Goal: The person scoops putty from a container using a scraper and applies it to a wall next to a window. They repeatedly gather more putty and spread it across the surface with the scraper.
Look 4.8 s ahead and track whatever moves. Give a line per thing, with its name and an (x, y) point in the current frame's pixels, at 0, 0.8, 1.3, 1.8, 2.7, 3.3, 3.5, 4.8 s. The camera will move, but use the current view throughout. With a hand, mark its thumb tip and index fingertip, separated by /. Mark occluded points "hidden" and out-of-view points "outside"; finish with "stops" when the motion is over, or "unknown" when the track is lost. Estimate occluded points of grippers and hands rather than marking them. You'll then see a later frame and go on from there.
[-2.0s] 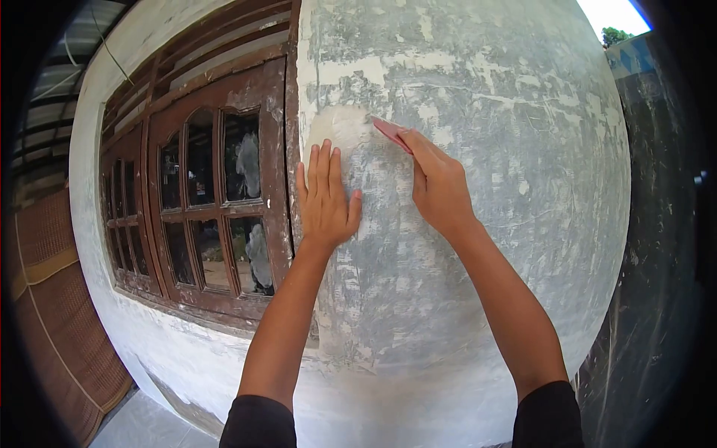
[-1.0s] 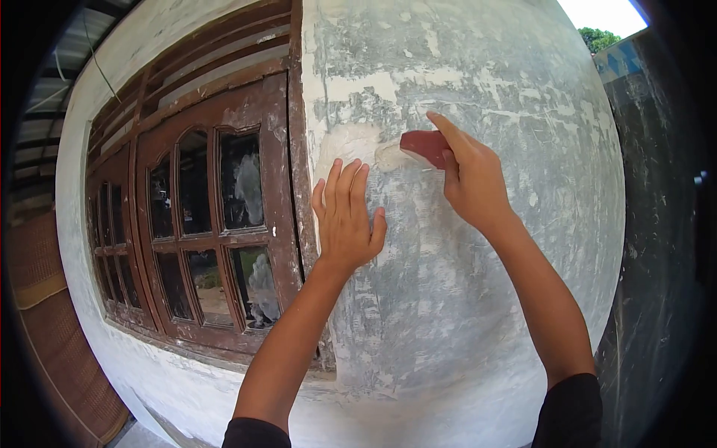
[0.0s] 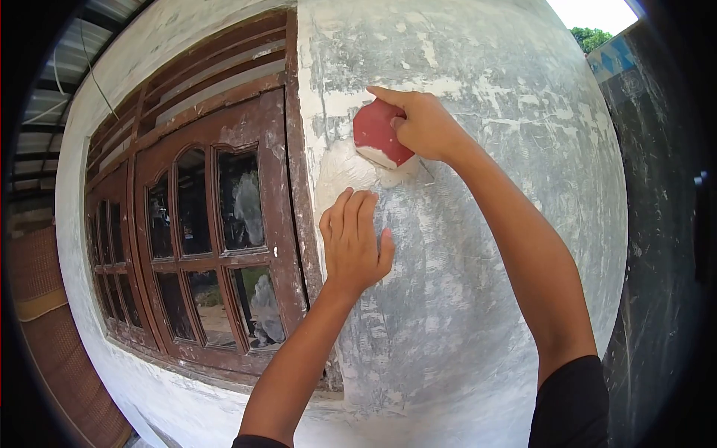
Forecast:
red plastic scraper: (383, 134) (431, 142) (445, 122) (420, 123) (439, 139) (452, 153) (355, 170) (418, 159)
left hand: (385, 232)/(372, 194) (383, 231)/(371, 196) (383, 230)/(368, 196) (382, 231)/(370, 199) (376, 239)/(366, 212) (369, 238)/(357, 209) (363, 239)/(347, 210) (368, 242)/(357, 217)
right hand: (411, 114)/(381, 83) (436, 140)/(430, 104) (453, 123)/(456, 87) (435, 123)/(439, 87) (447, 137)/(452, 108) (455, 153)/(466, 119) (380, 162)/(380, 127) (430, 157)/(433, 124)

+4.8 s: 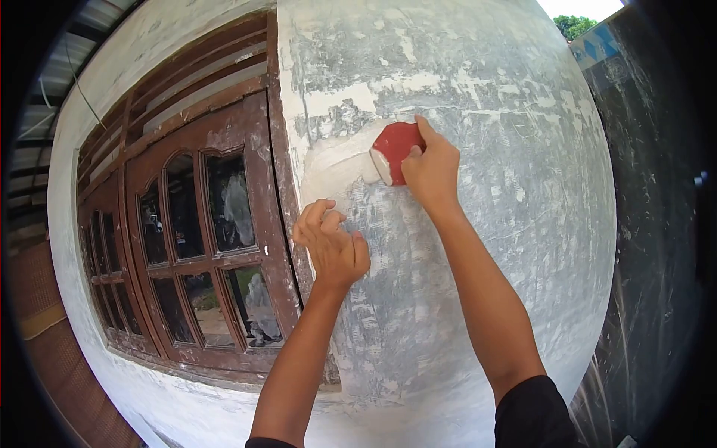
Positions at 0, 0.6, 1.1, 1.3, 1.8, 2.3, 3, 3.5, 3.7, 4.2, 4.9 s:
red plastic scraper: (398, 153) (383, 148) (342, 149) (442, 122) (442, 130) (433, 144) (388, 162) (411, 148) (384, 153) (347, 145) (404, 139)
left hand: (354, 236)/(341, 213) (361, 239)/(351, 215) (367, 237)/(362, 213) (372, 237)/(369, 212) (377, 244)/(383, 208) (376, 247)/(384, 216) (377, 266)/(385, 236) (378, 272)/(388, 240) (377, 271)/(388, 239) (391, 246)/(396, 220) (389, 248)/(394, 226)
right hand: (410, 151)/(412, 119) (401, 142)/(402, 111) (363, 141)/(357, 109) (444, 121)/(452, 92) (451, 130)/(454, 101) (434, 146)/(438, 116) (406, 161)/(412, 129) (427, 151)/(435, 121) (410, 146)/(412, 118) (368, 134)/(365, 106) (423, 134)/(424, 108)

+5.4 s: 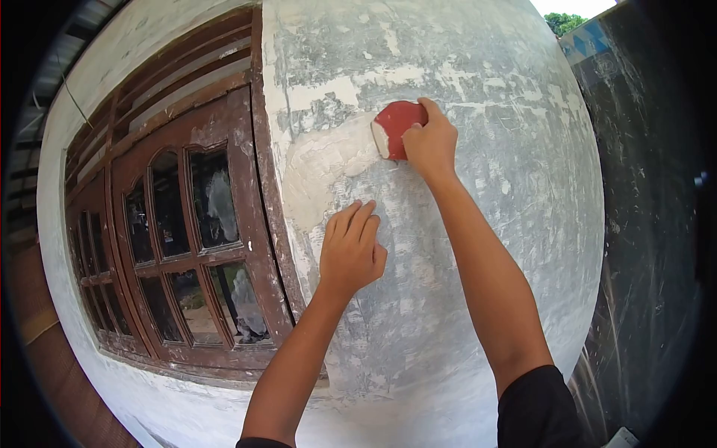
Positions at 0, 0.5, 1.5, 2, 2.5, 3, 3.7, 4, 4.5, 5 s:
red plastic scraper: (399, 130) (427, 118) (407, 142) (405, 159) (434, 184) (440, 118) (463, 158) (508, 205) (595, 286) (624, 388)
left hand: (372, 242)/(377, 220) (372, 242)/(377, 220) (371, 242)/(375, 220) (373, 242)/(378, 218) (379, 238)/(380, 212) (377, 240)/(379, 216) (392, 241)/(393, 214) (458, 257)/(463, 229) (549, 321)/(557, 298) (586, 412)/(597, 395)
right hand: (418, 125)/(420, 99) (434, 118)/(444, 93) (428, 164)/(423, 154) (409, 187)/(412, 182) (454, 192)/(453, 185) (448, 112)/(445, 91) (483, 150)/(476, 132) (525, 197)/(518, 180) (608, 280)/(605, 268) (634, 386)/(635, 376)

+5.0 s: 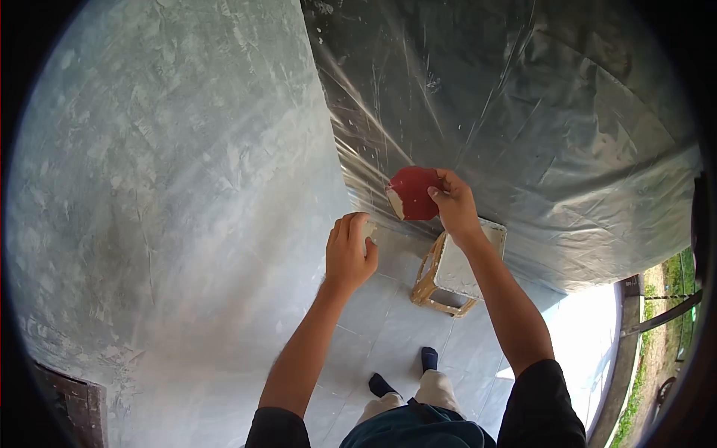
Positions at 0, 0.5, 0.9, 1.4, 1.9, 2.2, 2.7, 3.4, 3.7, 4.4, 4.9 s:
red plastic scraper: (414, 193) (468, 246) (477, 272) (480, 281) (484, 284) (483, 284) (482, 288) (486, 286) (487, 270) (403, 193) (166, 170)
left hand: (366, 239)/(366, 215) (439, 274)/(440, 257) (448, 293)/(447, 279) (458, 307)/(451, 304) (469, 298)/(464, 298) (468, 298)/(465, 296) (469, 297)/(463, 298) (469, 300)/(460, 300) (459, 300)/(447, 294) (360, 245)/(351, 215) (140, 262)/(106, 225)
right hand: (430, 188)/(426, 174) (476, 244)/(476, 235) (486, 269)/(484, 263) (487, 280)/(483, 275) (490, 286)/(487, 282) (489, 284)/(485, 279) (485, 284)/(481, 279) (489, 280)/(485, 276) (494, 266)/(489, 262) (415, 193)/(406, 184) (185, 163)/(172, 148)

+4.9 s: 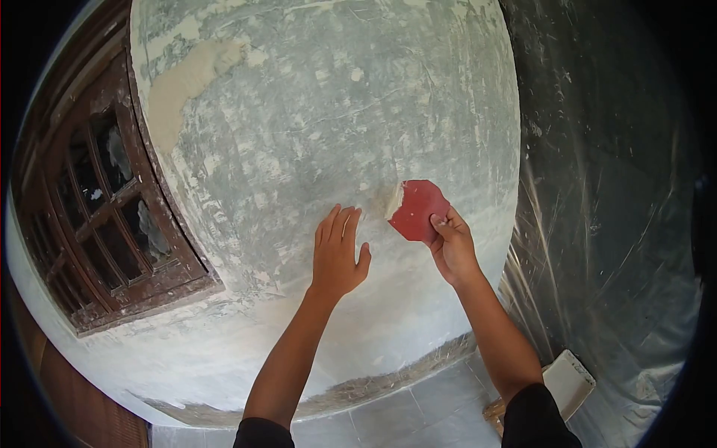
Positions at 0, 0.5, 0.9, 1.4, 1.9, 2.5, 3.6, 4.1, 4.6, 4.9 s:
red plastic scraper: (418, 209) (270, 108) (216, 65) (230, 86) (227, 72) (226, 53) (222, 22) (218, 44) (247, 21) (253, 19)
left hand: (361, 247)/(359, 211) (232, 162)/(219, 125) (226, 137)/(204, 103) (215, 138)/(191, 111) (218, 125)/(197, 101) (220, 127)/(203, 107) (224, 136)/(222, 108) stops
right hand: (434, 214)/(427, 199) (283, 115)/(277, 100) (240, 79)/(220, 60) (238, 112)/(227, 88) (249, 77)/(226, 59) (237, 29)/(211, 21) (236, 9)/outside (234, 21)/(223, 3) (264, 8)/outside (257, 16)/outside

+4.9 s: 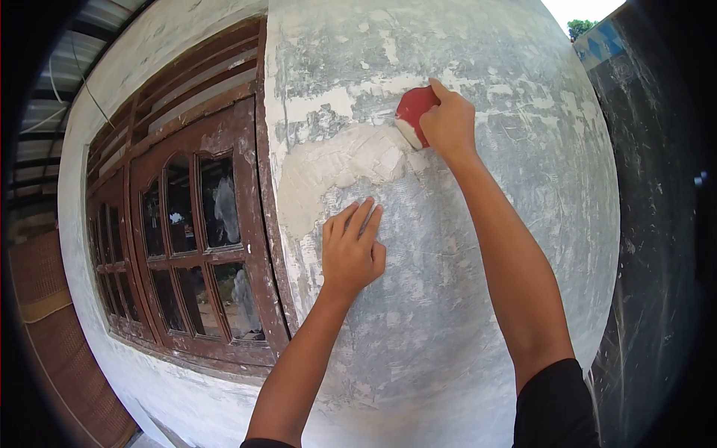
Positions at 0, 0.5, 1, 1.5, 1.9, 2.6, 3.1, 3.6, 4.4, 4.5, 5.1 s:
red plastic scraper: (419, 116) (431, 112) (418, 116) (394, 131) (343, 157) (434, 145) (407, 136) (423, 121) (355, 139) (354, 158) (399, 153)
left hand: (370, 241)/(379, 208) (370, 242)/(378, 209) (371, 241)/(377, 209) (371, 242)/(378, 210) (370, 244)/(376, 214) (367, 249)/(376, 224) stops
right hand: (424, 113)/(418, 84) (435, 112)/(436, 82) (416, 115)/(427, 86) (412, 124)/(411, 95) (359, 145)/(352, 113) (439, 142)/(440, 111) (423, 132)/(423, 98) (429, 121)/(434, 90) (378, 133)/(380, 98) (377, 149)/(370, 115) (421, 146)/(421, 116)

